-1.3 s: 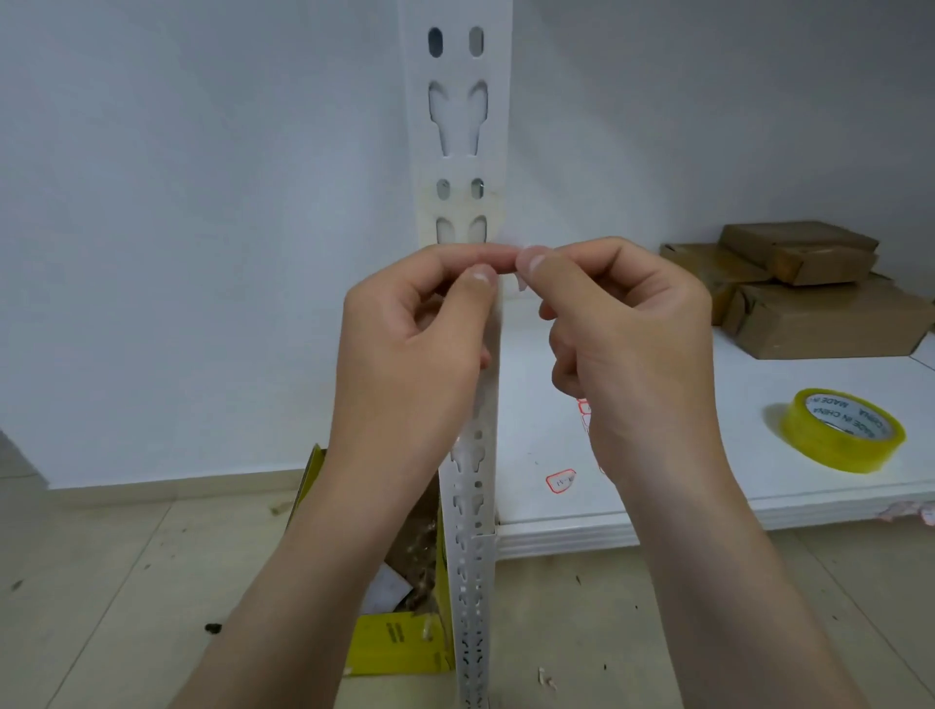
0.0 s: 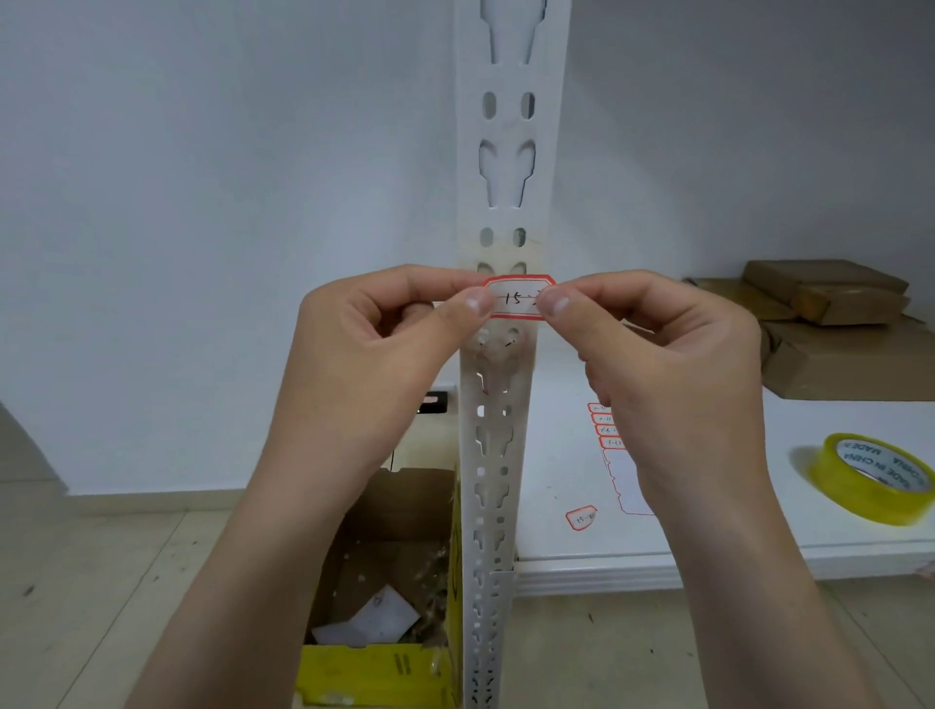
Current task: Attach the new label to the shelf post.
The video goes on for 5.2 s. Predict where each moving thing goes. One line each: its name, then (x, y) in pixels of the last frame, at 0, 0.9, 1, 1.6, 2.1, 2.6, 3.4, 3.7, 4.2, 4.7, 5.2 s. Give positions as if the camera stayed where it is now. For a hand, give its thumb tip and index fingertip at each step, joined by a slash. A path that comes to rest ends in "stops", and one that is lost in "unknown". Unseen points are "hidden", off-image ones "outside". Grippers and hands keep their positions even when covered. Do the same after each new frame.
red-bordered white label marked 15-3: (519, 297) (507, 266) stops
left hand: (482, 284)/(505, 285) (472, 254)/(473, 254) (476, 254)/(481, 255) (487, 252)/(483, 265) (495, 248)/(490, 269) (493, 246)/(486, 275) (483, 245)/(468, 278) (478, 226)/(440, 225) (490, 232)/(468, 207) (480, 261)/(460, 222) (479, 257)/(462, 225)
right hand: (551, 296)/(554, 304) (539, 268)/(531, 271) (543, 267)/(535, 274) (525, 261)/(531, 267) (528, 257)/(533, 270) (528, 256)/(533, 273) (536, 236)/(546, 251) (570, 223)/(568, 231) (538, 238)/(532, 236) (538, 268)/(536, 237) (539, 265)/(536, 239)

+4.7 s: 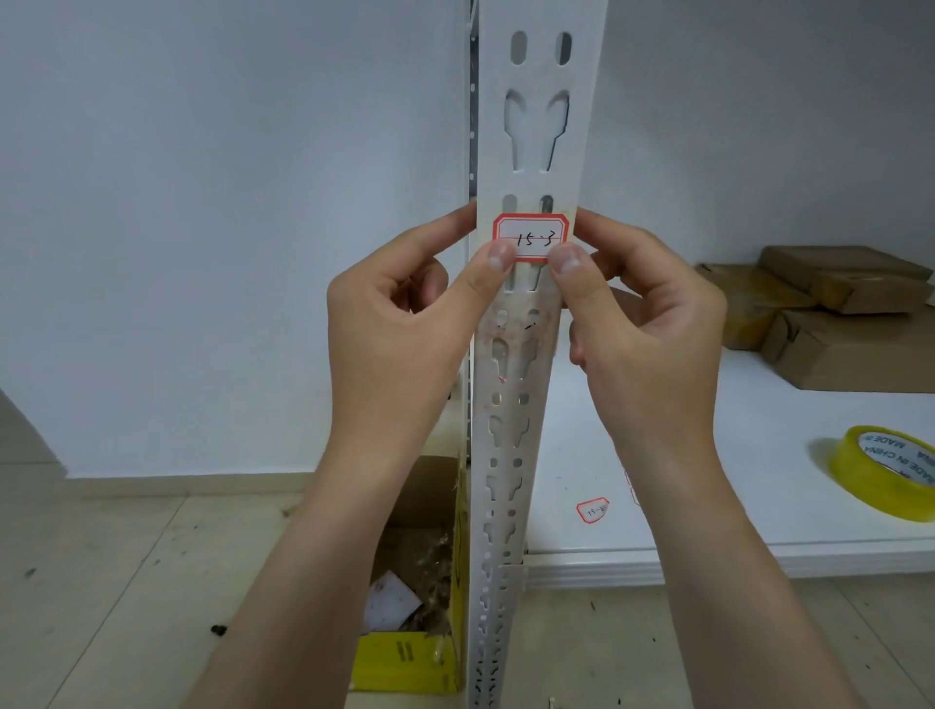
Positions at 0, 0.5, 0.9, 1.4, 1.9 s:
left hand: (499, 234)/(477, 190) (498, 229)/(479, 194) (512, 205)/(494, 215) (496, 228)/(483, 213) (501, 203)/(489, 234)
right hand: (565, 242)/(561, 208) (565, 238)/(561, 209) (553, 207)/(557, 212) (551, 244)/(558, 217) (548, 197)/(554, 217)

